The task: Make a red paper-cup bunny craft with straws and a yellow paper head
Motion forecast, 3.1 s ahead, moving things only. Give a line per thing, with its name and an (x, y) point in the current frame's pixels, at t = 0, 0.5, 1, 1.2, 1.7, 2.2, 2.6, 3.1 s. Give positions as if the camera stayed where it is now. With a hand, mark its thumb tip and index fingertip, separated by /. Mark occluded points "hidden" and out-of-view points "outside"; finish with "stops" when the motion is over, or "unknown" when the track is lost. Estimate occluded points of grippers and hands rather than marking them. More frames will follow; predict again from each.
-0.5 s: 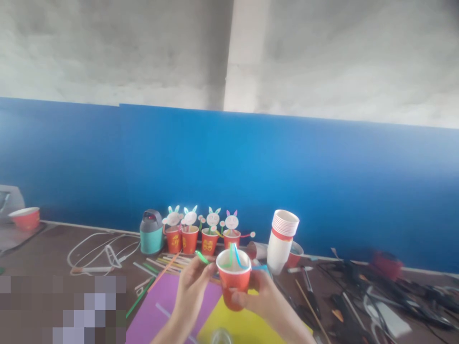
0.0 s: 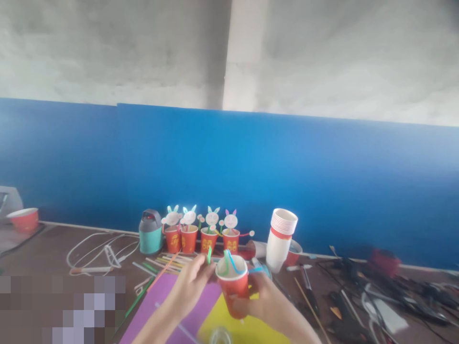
red paper cup with green and blue straws: (234, 286) (224, 281) (221, 301) (222, 302) (226, 307) (219, 311) (219, 319) (229, 312)
left hand: (217, 263)/(217, 272) (228, 272)/(223, 252) (225, 302)/(225, 257) (223, 309)/(230, 265) (232, 322)/(235, 278) (231, 286)/(230, 291) (233, 285)/(229, 288) (222, 268)/(228, 275)

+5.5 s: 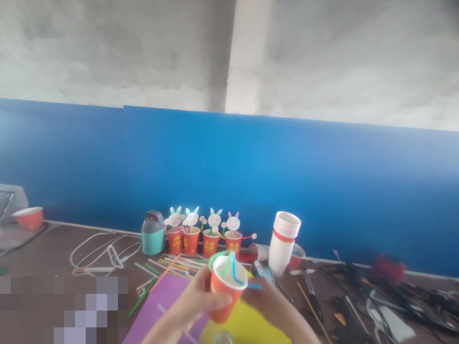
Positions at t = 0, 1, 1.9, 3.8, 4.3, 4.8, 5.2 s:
red paper cup with green and blue straws: (227, 289) (234, 302) (233, 295) (224, 278) (224, 274) (234, 302) (227, 319)
left hand: (232, 301)/(233, 270) (238, 328)/(242, 291) (241, 319)/(241, 281) (229, 279)/(226, 253) (228, 275)/(224, 247) (236, 299)/(231, 256) (211, 292)/(216, 284)
right hand: (245, 269)/(240, 268) (249, 298)/(251, 292) (251, 287)/(247, 271) unknown

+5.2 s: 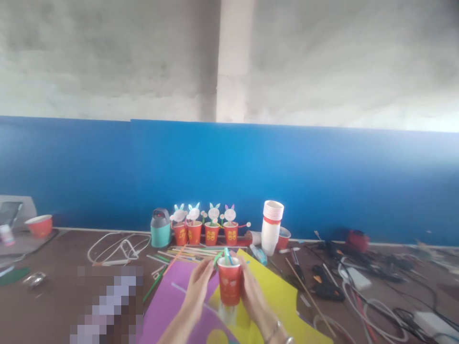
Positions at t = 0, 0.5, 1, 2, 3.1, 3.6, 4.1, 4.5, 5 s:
red paper cup with green and blue straws: (229, 281) (224, 285) (223, 280) (215, 287) (215, 281) (220, 286) (210, 275) (219, 285) (219, 285)
left hand: (216, 261)/(219, 258) (210, 264)/(210, 262) (210, 264)/(211, 261) (219, 287)/(211, 247) (217, 286)/(209, 247) (226, 301)/(219, 255) (213, 270)/(203, 246) (223, 286)/(211, 250) (225, 290)/(212, 251)
right hand: (239, 259)/(229, 253) (236, 274)/(231, 257) (238, 268)/(236, 271) (237, 281)/(237, 289) (236, 277)/(236, 283) (232, 279)/(242, 291) (242, 265)/(234, 268) (239, 267)/(235, 277) (245, 261)/(238, 281)

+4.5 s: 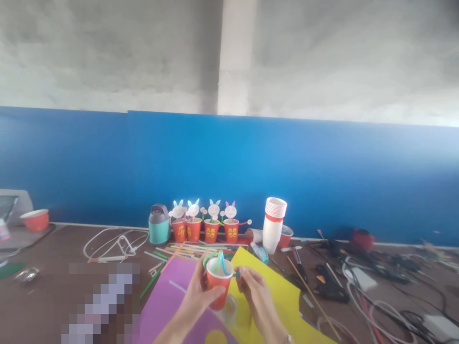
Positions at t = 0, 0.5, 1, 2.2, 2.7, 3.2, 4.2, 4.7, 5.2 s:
red paper cup with green and blue straws: (218, 284) (219, 284) (215, 280) (217, 282) (220, 286) (222, 289) (224, 297) (223, 282) (223, 280)
left hand: (223, 286)/(211, 248) (224, 289)/(211, 249) (221, 280)/(206, 246) (222, 286)/(209, 246) (229, 303)/(217, 253) unknown
right hand: (239, 266)/(236, 277) (246, 260)/(238, 280) (237, 270)/(237, 280) (235, 270)/(234, 283) (232, 272)/(230, 272) (238, 268)/(236, 271) (242, 266)/(240, 273) (246, 262)/(243, 267) (246, 261)/(246, 265)

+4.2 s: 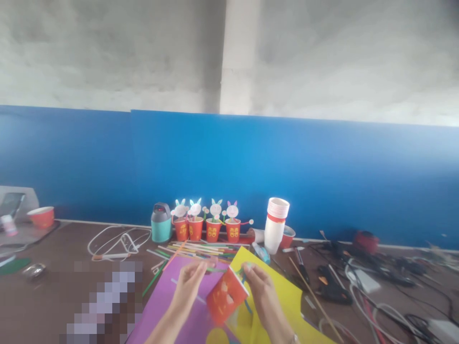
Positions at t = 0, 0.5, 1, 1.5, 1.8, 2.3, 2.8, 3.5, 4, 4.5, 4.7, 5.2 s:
red paper cup with green and blue straws: (226, 296) (225, 282) (225, 279) (224, 283) (228, 273) (229, 269) (225, 260) (228, 266) (226, 261) (228, 274) (225, 270) (229, 288)
left hand: (210, 268)/(214, 266) (227, 301)/(231, 273) (231, 285)/(230, 268) (235, 282)/(238, 263) (240, 272)/(239, 255) (234, 269)/(237, 253) (231, 255)/(231, 242) (235, 266)/(236, 247) (221, 246)/(228, 238) (225, 248)/(228, 251) (222, 244)/(225, 249) (233, 268)/(232, 257)
right hand: (244, 266)/(242, 273) (248, 262)/(245, 267) (248, 262)/(248, 265) (230, 249)/(229, 254) (238, 243)/(236, 246) (242, 241)/(237, 238) (240, 249)/(239, 253) (240, 247)/(242, 259) (230, 271)/(231, 261) (231, 270)/(227, 263) (236, 249)/(234, 253) (233, 258)/(237, 265)

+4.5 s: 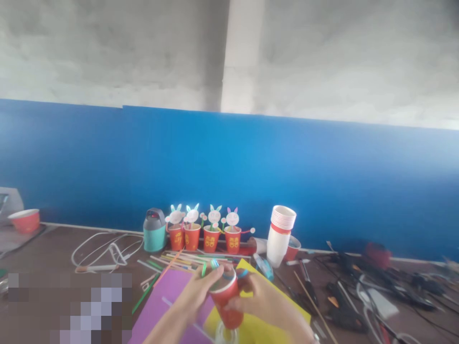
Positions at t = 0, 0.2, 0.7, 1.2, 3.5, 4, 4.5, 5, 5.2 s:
red paper cup with green and blue straws: (227, 298) (224, 292) (228, 316) (225, 324) (220, 298) (224, 303) (203, 288) (199, 298) (197, 302)
left hand: (224, 266)/(228, 268) (221, 261)/(224, 264) (233, 292)/(232, 275) (241, 313)/(237, 297) (225, 281)/(222, 249) (238, 293)/(227, 250) (207, 254)/(205, 254) unknown
right hand: (230, 295)/(226, 284) (237, 267)/(234, 271) (233, 278)/(238, 286) (237, 292)/(242, 296) (236, 273)/(232, 254) (234, 266)/(237, 276) (246, 327)/(241, 323) outside outside

